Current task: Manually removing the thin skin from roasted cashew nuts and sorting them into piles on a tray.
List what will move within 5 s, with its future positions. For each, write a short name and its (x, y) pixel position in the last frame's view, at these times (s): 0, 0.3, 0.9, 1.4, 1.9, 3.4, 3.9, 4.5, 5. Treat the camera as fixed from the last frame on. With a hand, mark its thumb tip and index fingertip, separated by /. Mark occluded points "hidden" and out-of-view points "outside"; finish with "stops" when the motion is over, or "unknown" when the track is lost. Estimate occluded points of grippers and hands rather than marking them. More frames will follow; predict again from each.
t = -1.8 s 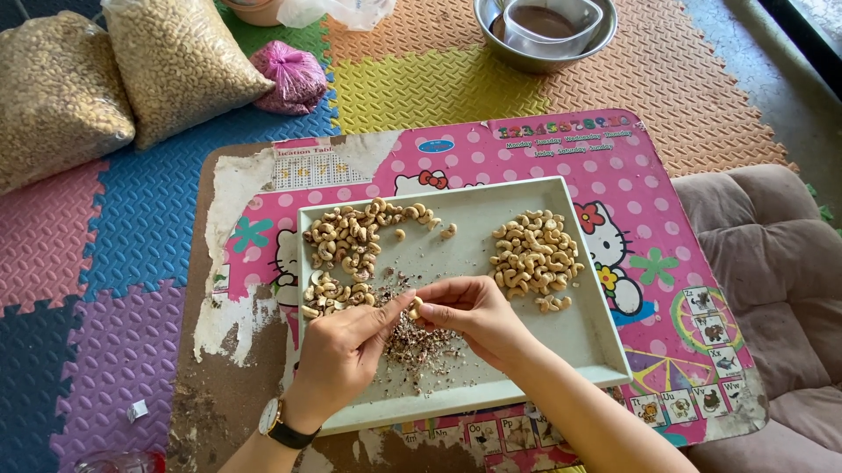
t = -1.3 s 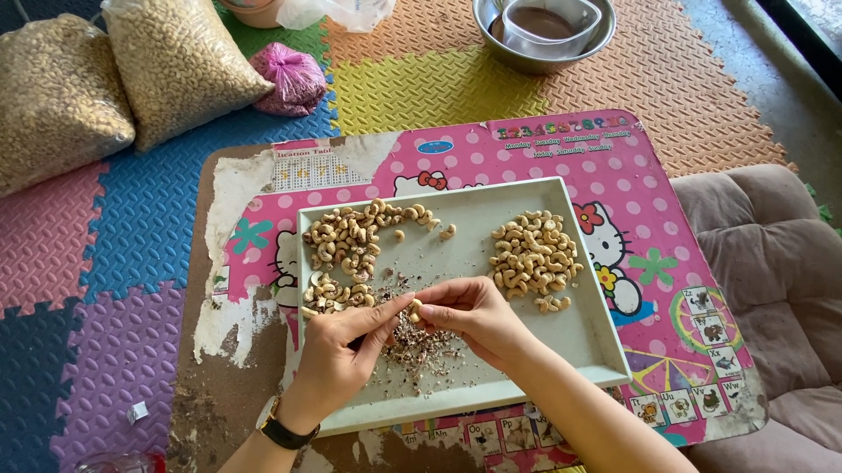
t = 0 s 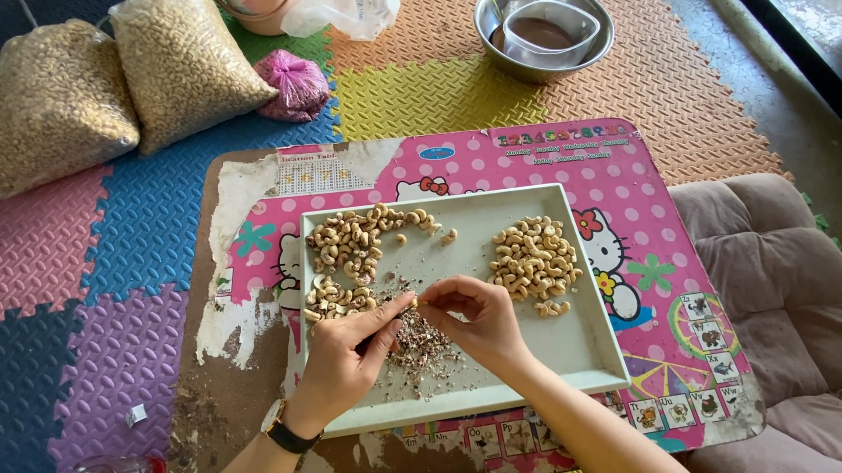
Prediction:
small dark-handled peeling knife: (364, 343) (364, 343) (323, 317) (318, 323) (337, 339) (322, 299) (375, 346) stops
cashew nut: (414, 302) (476, 253) hidden hidden hidden hidden hidden hidden hidden
cashew nut: (401, 239) (401, 239) (401, 239) (390, 243) (407, 289) (456, 252) (427, 305) (422, 308) (422, 310)
left hand: (396, 333)/(411, 293) (394, 333)/(410, 295) (358, 304)/(364, 270) (354, 306)/(362, 271) (375, 321)/(384, 290) (407, 331)/(441, 317) (403, 335)/(421, 295) (398, 337)/(416, 299) (398, 339)/(419, 304)
right hand: (426, 318)/(426, 301) (485, 271)/(480, 254) (430, 256)/(418, 248) (394, 247)/(390, 249) (421, 292)/(409, 282) (470, 260)/(459, 242) (439, 305)/(426, 294) (434, 309)/(422, 301) (433, 311)/(422, 302)

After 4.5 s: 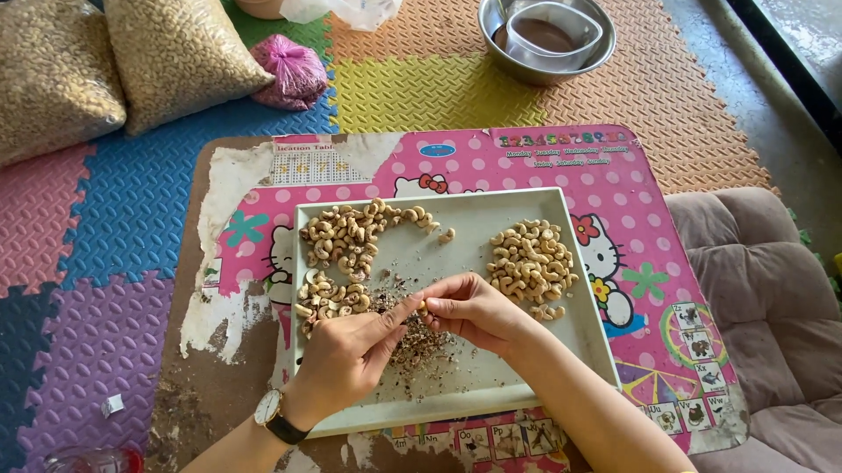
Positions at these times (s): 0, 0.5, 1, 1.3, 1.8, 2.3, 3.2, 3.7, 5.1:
small dark-handled peeling knife: (372, 346) (370, 347) (368, 334) (362, 329) (378, 318) (366, 337) stops
left hand: (397, 333)/(418, 295) (397, 335)/(421, 301) (394, 328)/(419, 288) (388, 322)/(415, 286) (389, 316)/(417, 293) (396, 319)/(412, 286) stops
right hand: (433, 306)/(421, 298) (432, 308)/(421, 299) (431, 302)/(419, 295) (433, 297)/(421, 293) (432, 297)/(421, 294) (429, 298)/(420, 285) (425, 313)/(423, 288) (423, 314)/(427, 279) (419, 316)/(422, 277)

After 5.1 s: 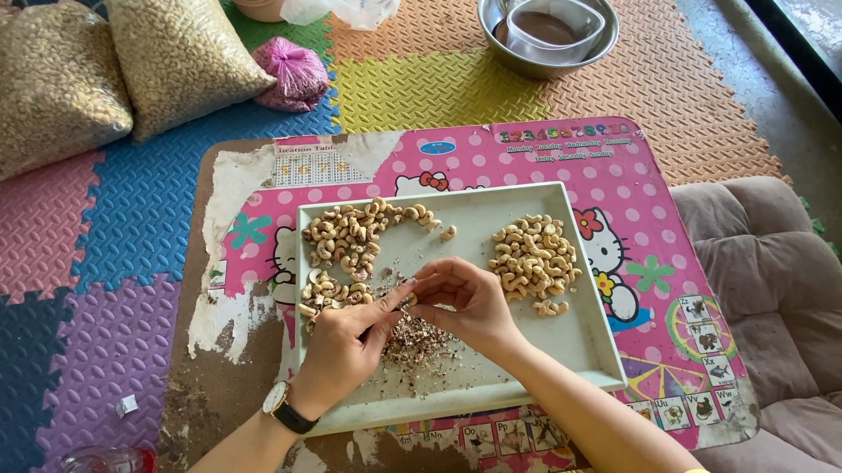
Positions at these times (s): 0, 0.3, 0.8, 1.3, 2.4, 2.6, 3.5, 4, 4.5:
small dark-handled peeling knife: (364, 334) (358, 330) (367, 330) (368, 333) (340, 311) (313, 301) (295, 307) (354, 340) (360, 336)
cashew nut: (410, 300) (413, 301) (412, 296) (414, 295) (543, 280) hidden hidden hidden hidden
cashew nut: hidden hidden hidden hidden hidden hidden (344, 278) (409, 302) (412, 299)
left hand: (393, 322)/(411, 283) (383, 317)/(410, 282) (394, 321)/(413, 283) (393, 322)/(412, 285) (373, 308)/(378, 279) (345, 285)/(358, 281) (323, 280)/(348, 274) (386, 327)/(404, 284) (390, 325)/(409, 285)
right hand: (419, 315)/(421, 276) (416, 311)/(420, 278) (419, 312)/(421, 276) (418, 313)/(420, 287) (519, 279)/(508, 260) (521, 282)/(515, 263) (358, 291)/(352, 284) (420, 300)/(405, 291) (422, 298)/(410, 289)

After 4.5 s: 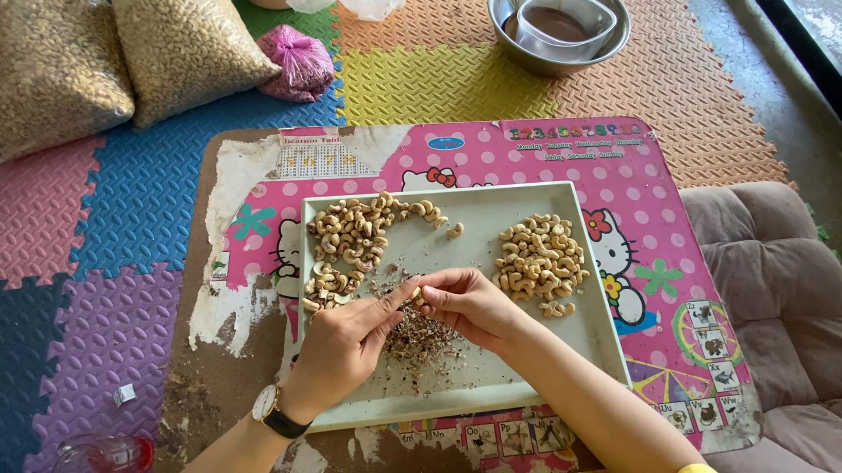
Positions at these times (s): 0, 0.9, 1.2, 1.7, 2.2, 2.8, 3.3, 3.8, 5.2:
left hand: (396, 321)/(417, 280) (385, 303)/(412, 274) (385, 307)/(408, 273) (393, 315)/(408, 272) (384, 304)/(408, 268) stops
right hand: (429, 294)/(416, 284) (431, 290)/(417, 283) (430, 294)/(413, 276) (424, 300)/(412, 281) (426, 295)/(417, 282) (421, 301)/(414, 282) stops

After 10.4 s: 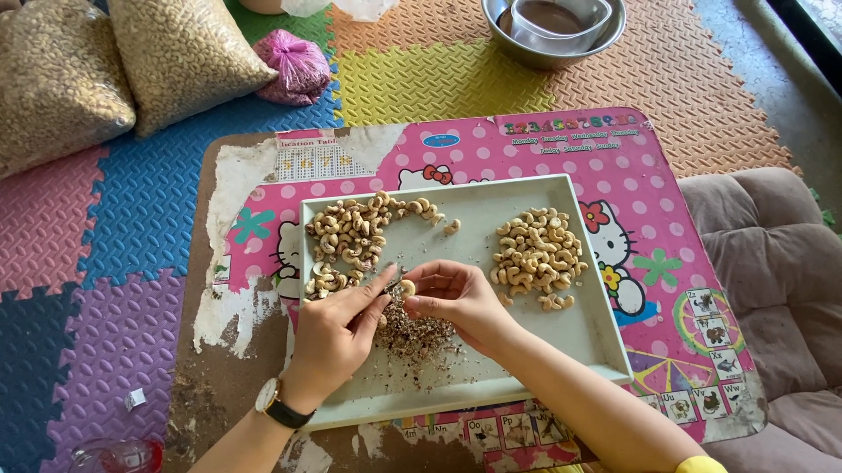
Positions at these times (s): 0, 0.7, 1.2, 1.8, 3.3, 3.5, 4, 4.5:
right hand: (413, 307)/(407, 280) (413, 305)/(408, 278) (417, 296)/(407, 277) (424, 287)/(414, 273) (424, 290)/(412, 277) stops

